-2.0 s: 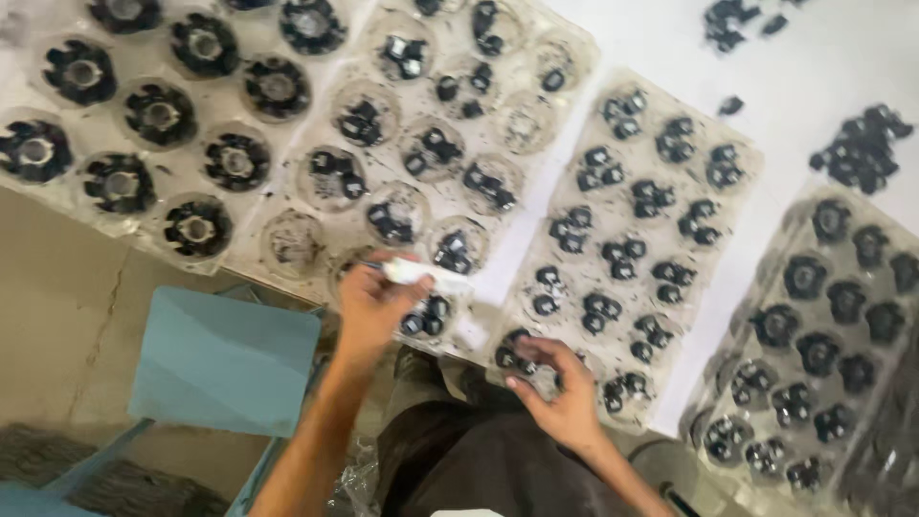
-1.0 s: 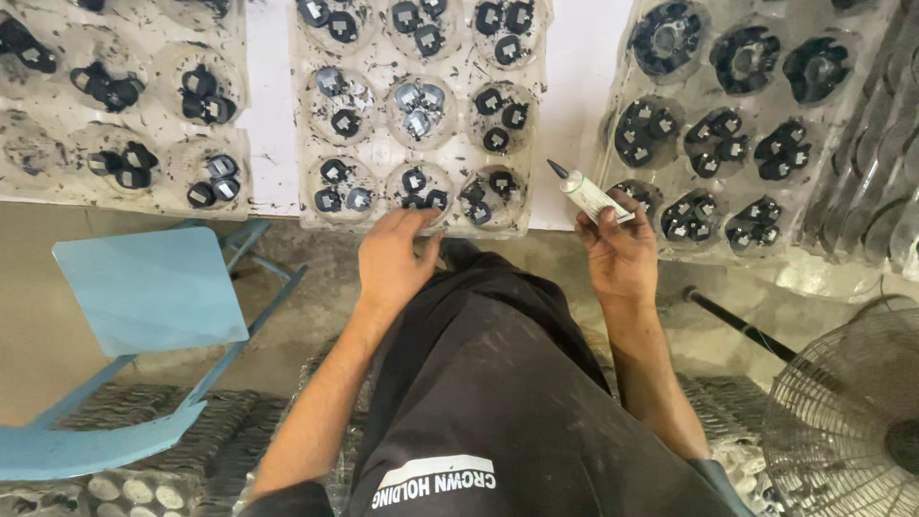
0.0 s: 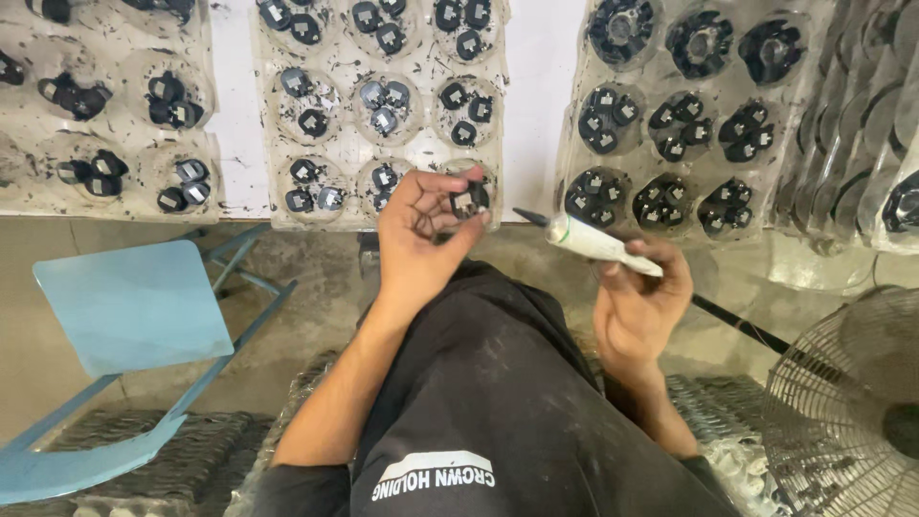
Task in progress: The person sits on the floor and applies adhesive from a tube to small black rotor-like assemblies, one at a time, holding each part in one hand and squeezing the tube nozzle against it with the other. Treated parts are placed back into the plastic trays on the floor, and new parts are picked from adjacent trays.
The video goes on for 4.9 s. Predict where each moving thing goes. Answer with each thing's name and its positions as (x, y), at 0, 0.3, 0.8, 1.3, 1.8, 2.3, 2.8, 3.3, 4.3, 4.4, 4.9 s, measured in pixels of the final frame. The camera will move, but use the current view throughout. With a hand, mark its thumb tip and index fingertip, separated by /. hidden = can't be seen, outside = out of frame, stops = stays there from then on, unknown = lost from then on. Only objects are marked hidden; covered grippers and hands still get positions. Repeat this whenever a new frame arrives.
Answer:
white and blue adhesive tube: (592, 241) (625, 308) (607, 309) (602, 305) (594, 300) (621, 300) (606, 300) (603, 298) (614, 315) (613, 315) (605, 309)
small black round assembly: (468, 201) (489, 239) (479, 241) (483, 235) (480, 221) (505, 246) (512, 255) (510, 248) (500, 234) stops
left hand: (482, 221)/(457, 187) (501, 259)/(485, 202) (486, 259)/(475, 203) (491, 258)/(480, 194) (489, 254)/(473, 186) (503, 276)/(500, 213) (503, 282)/(508, 227) (487, 272)/(515, 225) (503, 258)/(470, 219) (498, 261)/(471, 224) (507, 262)/(471, 219)
right hand: (611, 267)/(637, 253) (642, 327)/(695, 334) (625, 320)/(666, 335) (614, 336)/(643, 334) (630, 317)/(638, 325) (645, 308)/(671, 326) (641, 330)/(647, 332) (632, 314)/(642, 329) (637, 328)/(674, 342) (636, 325)/(673, 339) (625, 318)/(662, 333)

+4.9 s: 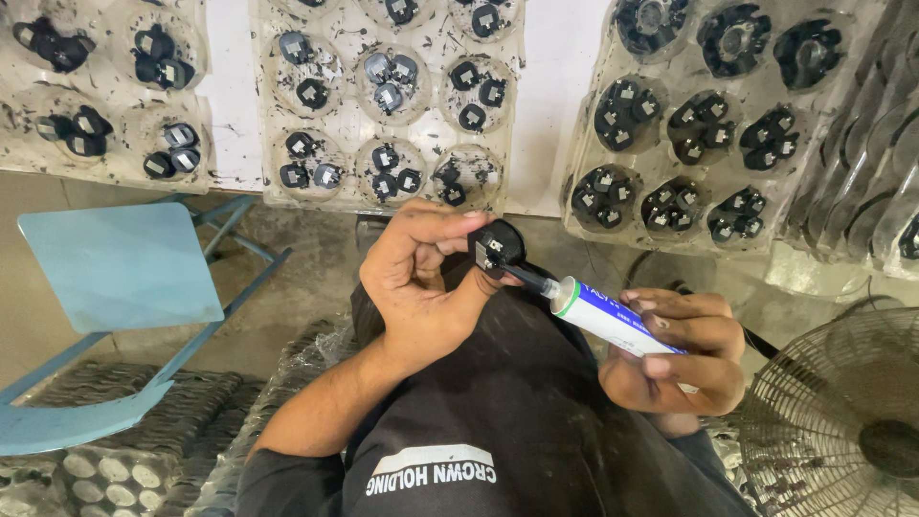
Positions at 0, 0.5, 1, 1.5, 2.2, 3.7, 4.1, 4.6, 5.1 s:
white and blue adhesive tube: (606, 319) (696, 289) (672, 278) (667, 279) (656, 292) (599, 341) (593, 339) (629, 330) (614, 326)
small black round assembly: (495, 247) (438, 158) (484, 179) stops
small black round assembly: (448, 172) hidden hidden hidden (473, 227) (490, 256) (496, 254) (513, 271) (518, 275)
left hand: (506, 266)/(470, 220) (442, 174)/(419, 143) (484, 190)/(477, 166) (450, 185)/(458, 175) (488, 250)/(444, 225) (495, 273)/(484, 220) (503, 278)/(490, 217) (507, 294)/(513, 234) (507, 296)/(520, 245)
right hand: (626, 330)/(663, 349) (721, 322)/(758, 324) (694, 307)/(731, 309) (694, 304)/(724, 304) (678, 321)/(718, 303) (609, 371)/(632, 378) (607, 370)/(630, 377) (646, 342)/(676, 363) (629, 331)/(651, 360)

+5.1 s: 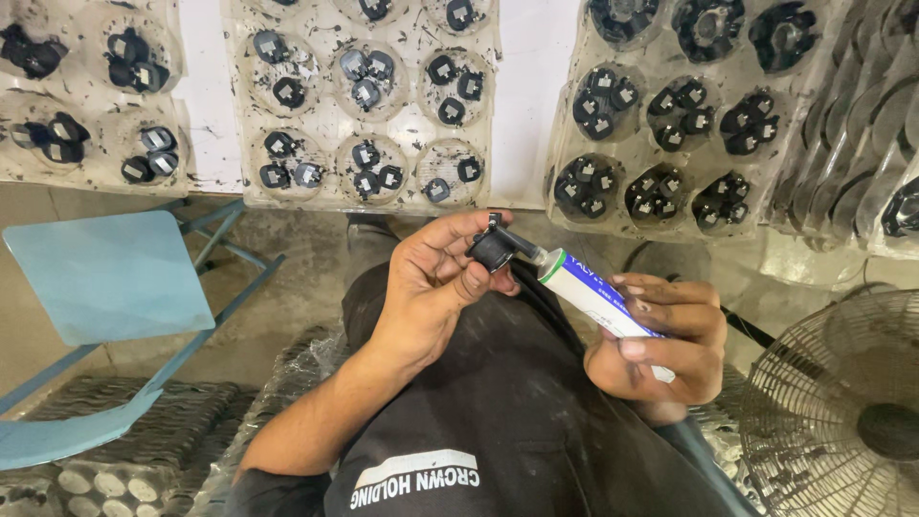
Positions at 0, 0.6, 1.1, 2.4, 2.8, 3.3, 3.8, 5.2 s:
white and blue adhesive tube: (592, 297) (592, 299) (642, 269) (607, 228) (602, 290) (587, 301) (584, 301) (617, 296)
small black round assembly: (491, 247) (478, 249) (426, 156) (439, 154) stops
small black round assembly: (437, 190) (437, 190) (437, 190) (428, 203) (457, 222) (465, 226) (473, 228) (491, 240)
left hand: (482, 270)/(495, 221) (450, 263)/(497, 222) (425, 171)/(420, 143) (457, 221)/(434, 170) (469, 236)/(453, 182) (465, 242)/(456, 188) (477, 250)/(468, 191) (486, 263)/(489, 214)
right hand: (607, 302)/(629, 328) (614, 309)/(637, 325) (666, 293)/(706, 301) (634, 252)/(659, 223) (619, 313)/(672, 304) (603, 324)/(644, 330) (601, 336)/(629, 330) (646, 317)/(687, 316)

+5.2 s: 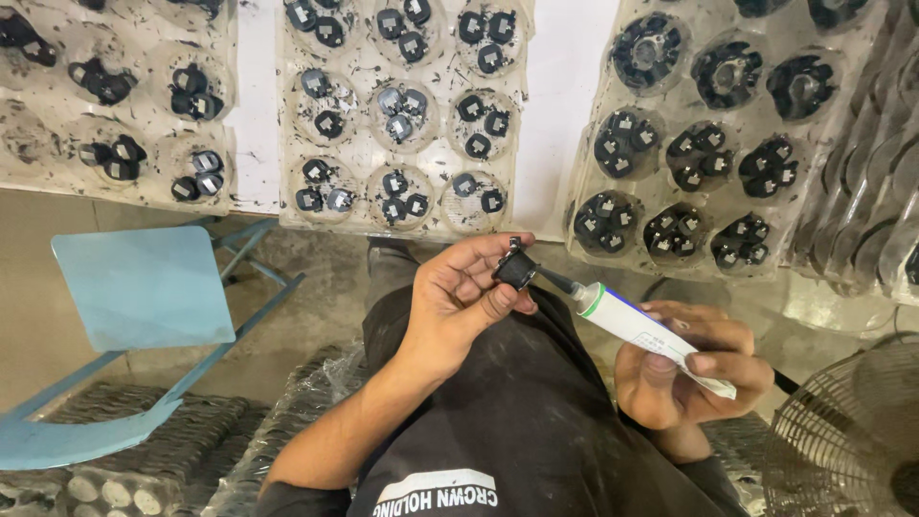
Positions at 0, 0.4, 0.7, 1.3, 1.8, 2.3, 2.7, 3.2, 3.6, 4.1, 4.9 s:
white and blue adhesive tube: (639, 327) (645, 309) (624, 333) (625, 328) (617, 331) (667, 286) (663, 261) (609, 184) (465, 128) outside hidden
small black round assembly: (515, 267) (515, 270) (517, 276) (525, 274) (519, 275) (456, 203) (461, 216) (463, 209) stops
clear plastic tray of black parts: (112, 89) (112, 89) (112, 89) (112, 89) (112, 89) (112, 89) (112, 89) (112, 89) (112, 89) outside outside
left hand: (510, 289)/(515, 242) (512, 291)/(519, 243) (513, 297)/(524, 248) (513, 294)/(524, 251) (500, 288)/(528, 252) (466, 215)/(450, 189) (473, 226)/(452, 213) (417, 211)/(403, 202) (233, 192)/(218, 186) (61, 153)/(48, 155) (26, 173)/(4, 166)
right hand: (668, 350)/(710, 351) (656, 334)/(711, 337) (647, 354)/(688, 362) (640, 341)/(667, 361) (631, 349)/(658, 366) (693, 311)/(732, 307) (696, 279)/(721, 270) (643, 192)/(638, 173) (470, 149)/(458, 126) outside outside

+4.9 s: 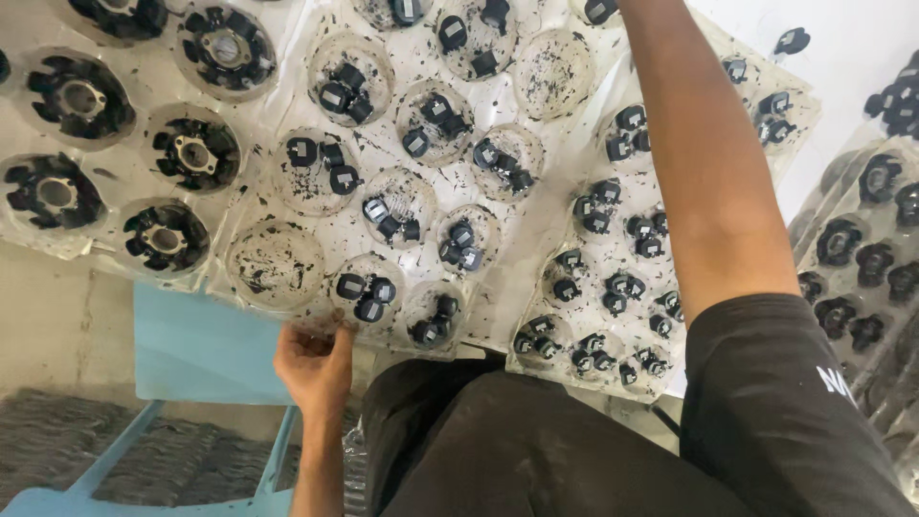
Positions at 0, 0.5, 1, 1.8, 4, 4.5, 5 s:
white and blue adhesive tube: hidden hidden hidden (841, 167) (488, 298) (487, 297) (485, 289)
clear plastic tray of black parts: (435, 124) (503, 160) (639, 224) (638, 220) (614, 225) stops
left hand: (345, 322)/(324, 311) (406, 394)/(387, 389) (554, 399)/(544, 392) (502, 357)/(494, 339) (489, 298)/(485, 284) (486, 293)/(487, 283) (486, 288)/(485, 275)
right hand: (567, 26)/(596, 29) (628, 144)/(648, 148) (756, 185)/(768, 196) (825, 141)/(838, 155) unknown

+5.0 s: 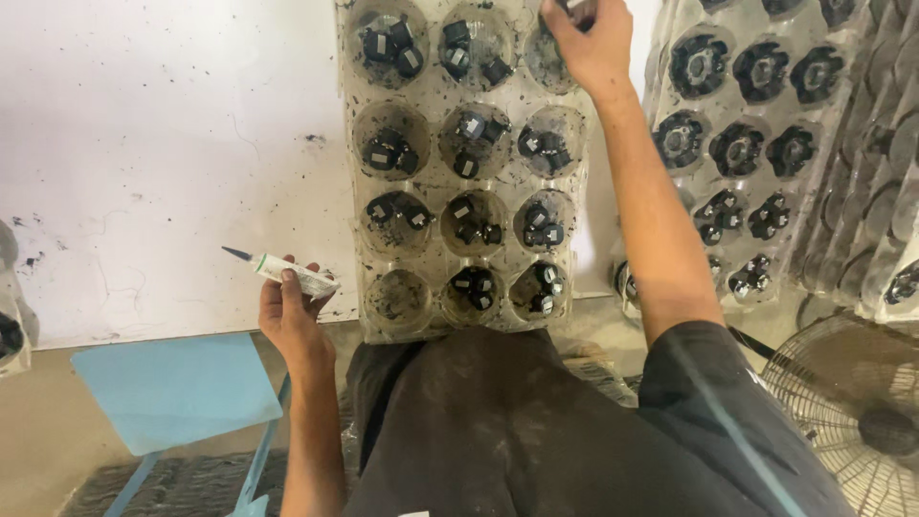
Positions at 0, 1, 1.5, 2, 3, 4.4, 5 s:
white and blue adhesive tube: (293, 276) (332, 299) (286, 324) (270, 318) (335, 316) (618, 309) (587, 295)
bunch of small black assemblies: (579, 10) hidden hidden (540, 107) (411, 300) stops
left hand: (287, 276)/(292, 262) (342, 305)/(328, 299) (295, 325)/(288, 320) (277, 319)/(268, 312) (344, 324)/(334, 316) (403, 323)/(390, 317) (412, 332)/(398, 329)
right hand: (547, 10)/(566, 4) (501, 140)/(519, 110) unknown

